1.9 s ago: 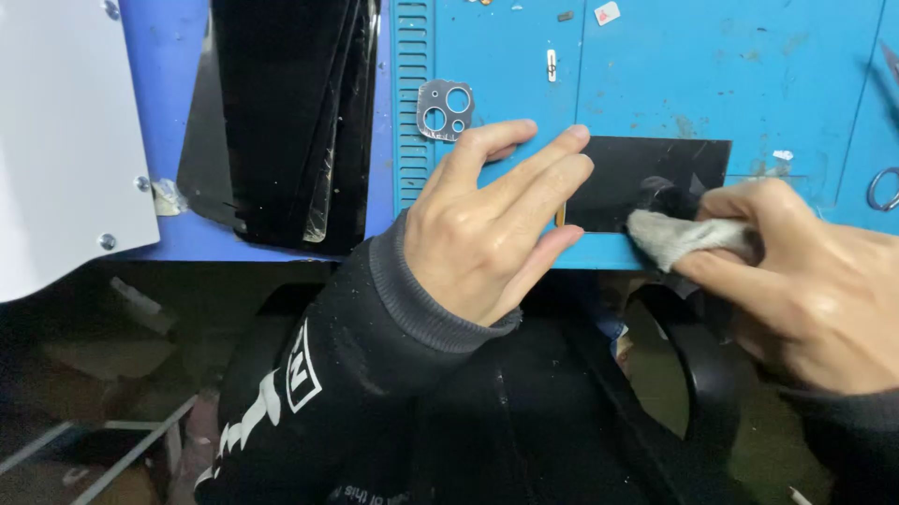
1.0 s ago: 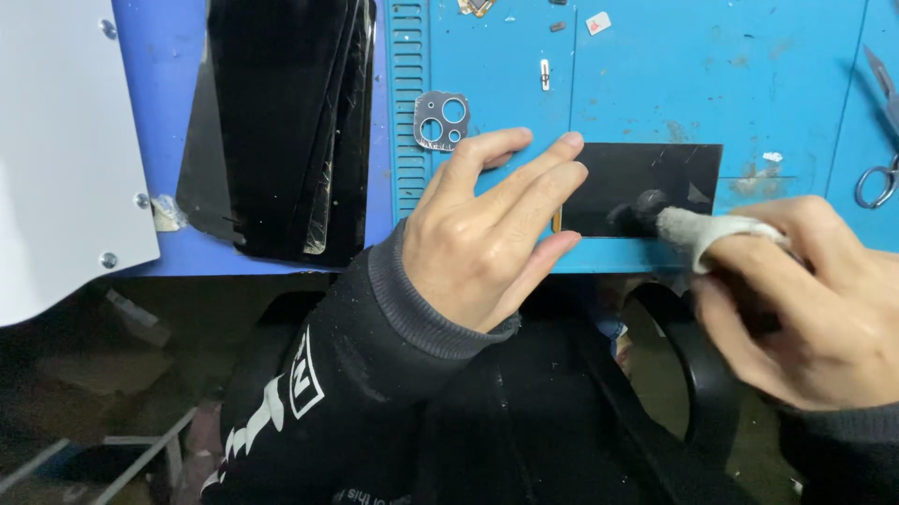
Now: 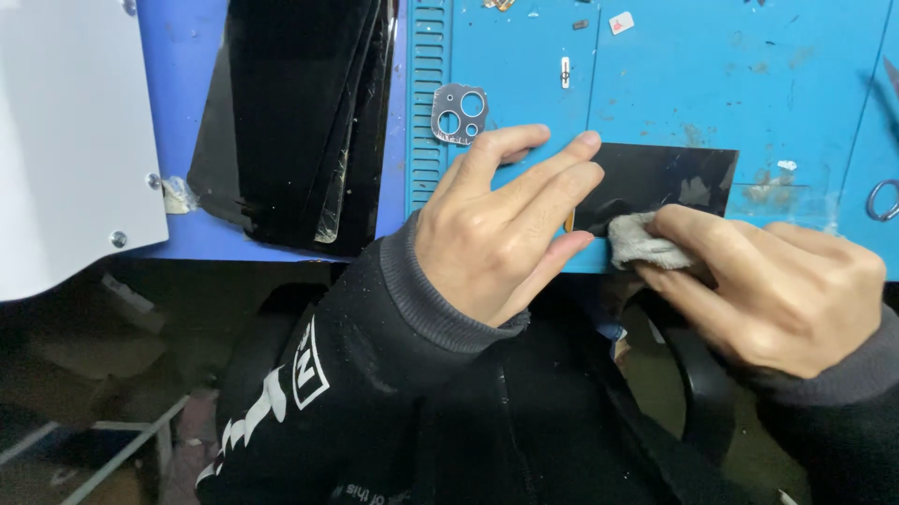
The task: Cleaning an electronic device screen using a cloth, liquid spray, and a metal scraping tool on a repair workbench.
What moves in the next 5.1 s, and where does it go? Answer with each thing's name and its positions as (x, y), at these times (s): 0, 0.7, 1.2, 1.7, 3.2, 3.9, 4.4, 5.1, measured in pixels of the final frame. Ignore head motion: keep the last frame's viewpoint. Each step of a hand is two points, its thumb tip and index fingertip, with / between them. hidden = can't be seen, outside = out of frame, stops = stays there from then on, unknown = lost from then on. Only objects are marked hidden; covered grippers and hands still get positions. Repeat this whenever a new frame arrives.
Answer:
grey cleaning cloth: (643, 243) (631, 229) (641, 237) (662, 236) (650, 242) (656, 235) (669, 246) (643, 232)
left hand: (572, 240)/(590, 169) (578, 244)/(598, 168) (587, 246)/(603, 171) (577, 239)/(593, 160) (567, 256)/(587, 178) (568, 258)/(586, 180) (577, 257)/(592, 182) (582, 255)/(598, 181)
right hand: (666, 272)/(646, 251) (658, 271)/(638, 242) (664, 274)/(641, 242) (676, 270)/(665, 241) (670, 275)/(663, 248) (680, 277)/(659, 246) (696, 295)/(667, 262) (681, 274)/(674, 255)

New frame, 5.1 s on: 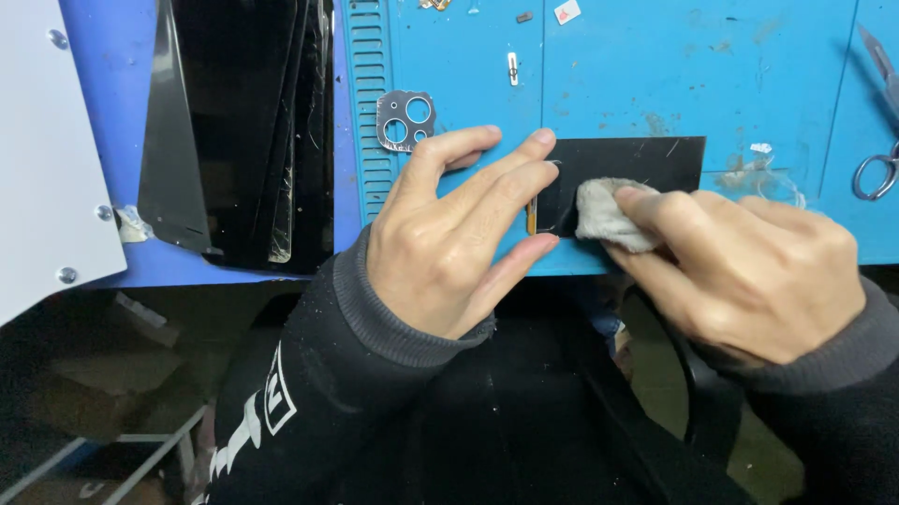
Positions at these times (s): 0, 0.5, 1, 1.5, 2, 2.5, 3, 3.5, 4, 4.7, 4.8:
grey cleaning cloth: (610, 215) (645, 229) (665, 250) (669, 249) (855, 290) (481, 449) (391, 377) outside (241, 467) (218, 499) (212, 498)
clear spray bottle: hidden hidden hidden hidden hidden hidden hidden outside outside (501, 481) (541, 290)
left hand: (540, 244)/(544, 167) (538, 247)/(543, 165) (541, 247)/(547, 165) (541, 246)/(549, 164) (545, 254)/(550, 159) (479, 490)/(519, 404) (353, 409)/(336, 371) (272, 470)/(279, 414) (89, 428)/(134, 284) (79, 459)/(44, 238) (83, 463)/(60, 251)
right hand: (651, 256)/(642, 237) (665, 271)/(642, 242) (688, 285)/(662, 250) (691, 290)/(668, 258) (820, 332)/(796, 277) (543, 466)/(506, 426) unknown

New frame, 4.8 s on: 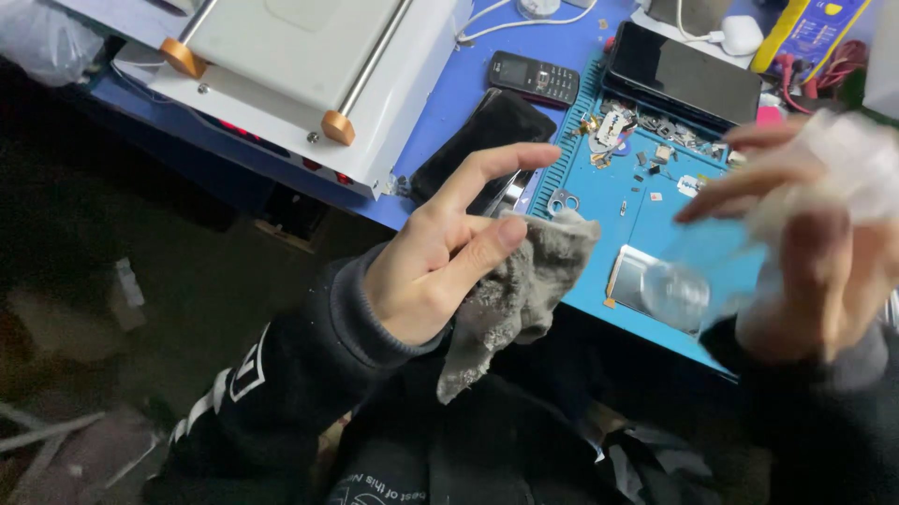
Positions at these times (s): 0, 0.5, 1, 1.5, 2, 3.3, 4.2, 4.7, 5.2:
grey cleaning cloth: (517, 290) (504, 299) (566, 291) (703, 378) (759, 438) (727, 332) (703, 325) (688, 321) (684, 326)
clear spray bottle: (737, 245) outside hidden hidden hidden hidden hidden hidden hidden
left hand: (518, 229)/(550, 154) (492, 243)/(519, 197) (552, 237)/(587, 205) (725, 319)/(740, 303) (738, 407)/(746, 387) (655, 319)/(707, 240) (659, 316)/(709, 240) (659, 318)/(708, 242) (655, 317)/(713, 246)
right hand: (825, 221)/(721, 198) outside (726, 78)/(699, 90) (739, 399)/(743, 386) (842, 433)/(774, 409) (745, 380)/(719, 322) (716, 356)/(691, 314) (712, 355)/(686, 315) (710, 358)/(681, 320)

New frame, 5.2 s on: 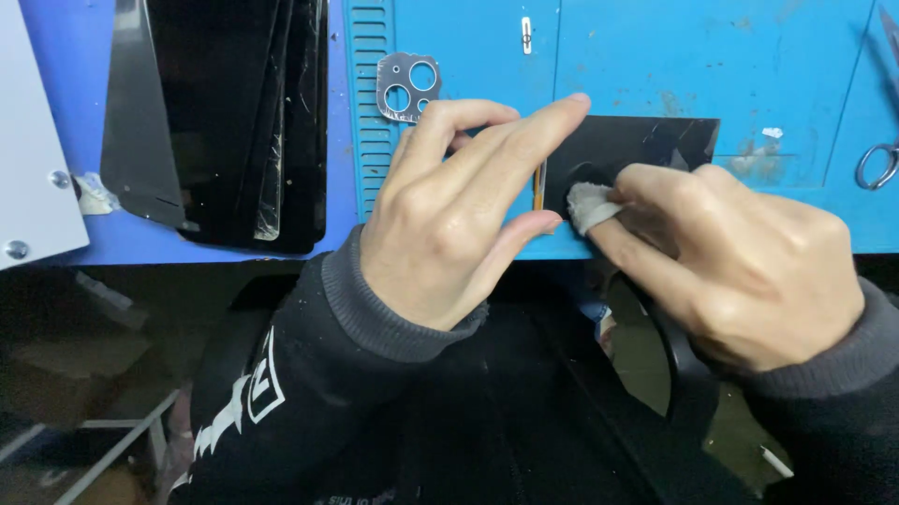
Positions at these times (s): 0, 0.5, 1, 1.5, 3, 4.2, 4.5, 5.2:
grey cleaning cloth: (601, 210) (606, 209) (626, 217) (623, 223) (623, 216) (624, 231) (639, 237) (634, 235)
left hand: (544, 232)/(581, 99) (543, 230)/(574, 106) (541, 230)/(565, 108) stops
right hand: (647, 243)/(592, 207) (646, 238)/(597, 206) (657, 257)/(611, 216) (670, 278)/(614, 227) (664, 264)/(604, 213) (663, 289)/(616, 233) (683, 293)/(627, 240) (676, 294)/(623, 238)

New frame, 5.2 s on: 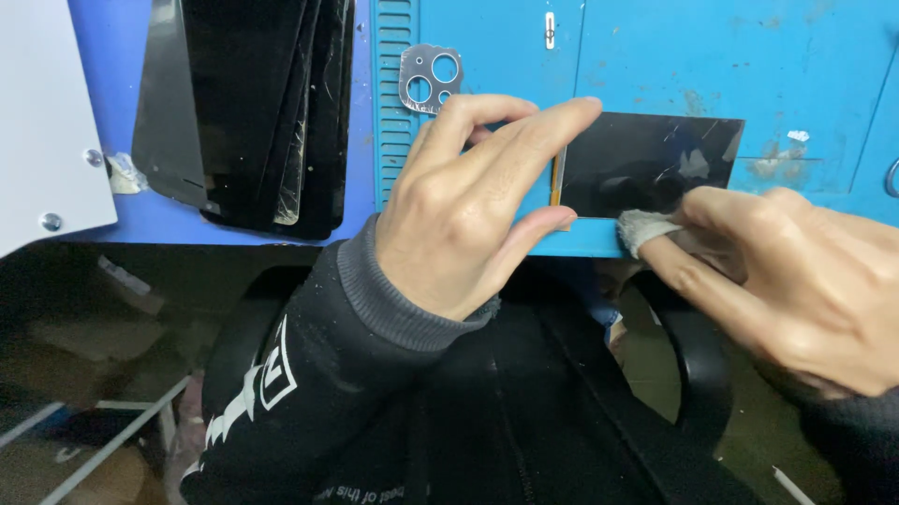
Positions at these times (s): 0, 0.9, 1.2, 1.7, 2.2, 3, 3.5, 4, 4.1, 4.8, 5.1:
grey cleaning cloth: (655, 230) (642, 228) (648, 219) (651, 223) (666, 227) (695, 233) (735, 231) (699, 229) (735, 232) (712, 236) (694, 228)
right hand: (696, 291)/(643, 233) (669, 285)/(624, 230) (682, 269)/(636, 222) (658, 264)/(647, 229) (689, 284)/(636, 239) (690, 258)/(716, 277) (756, 280)/(698, 239) (732, 288)/(686, 228) (731, 263)/(719, 258) (699, 260)/(730, 268) (694, 256)/(728, 277)

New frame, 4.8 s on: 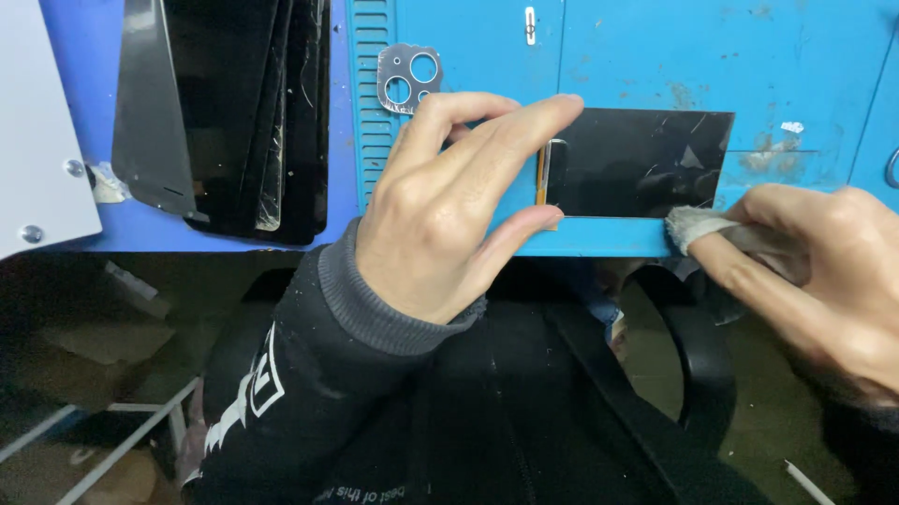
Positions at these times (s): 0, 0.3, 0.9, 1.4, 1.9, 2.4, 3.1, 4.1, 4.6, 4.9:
grey cleaning cloth: (708, 229) (691, 221) (694, 203) (689, 192) (701, 196) (729, 196) (728, 212) (718, 201) (698, 207) (712, 215)
right hand: (695, 254)/(728, 262) (692, 249)/(727, 270) (710, 255)/(669, 229) (710, 258)/(670, 206) (689, 237)/(699, 232) (724, 238)/(687, 213) (718, 236)/(752, 249) (703, 222)/(739, 240) (715, 253)/(696, 219) (724, 276)/(688, 233)

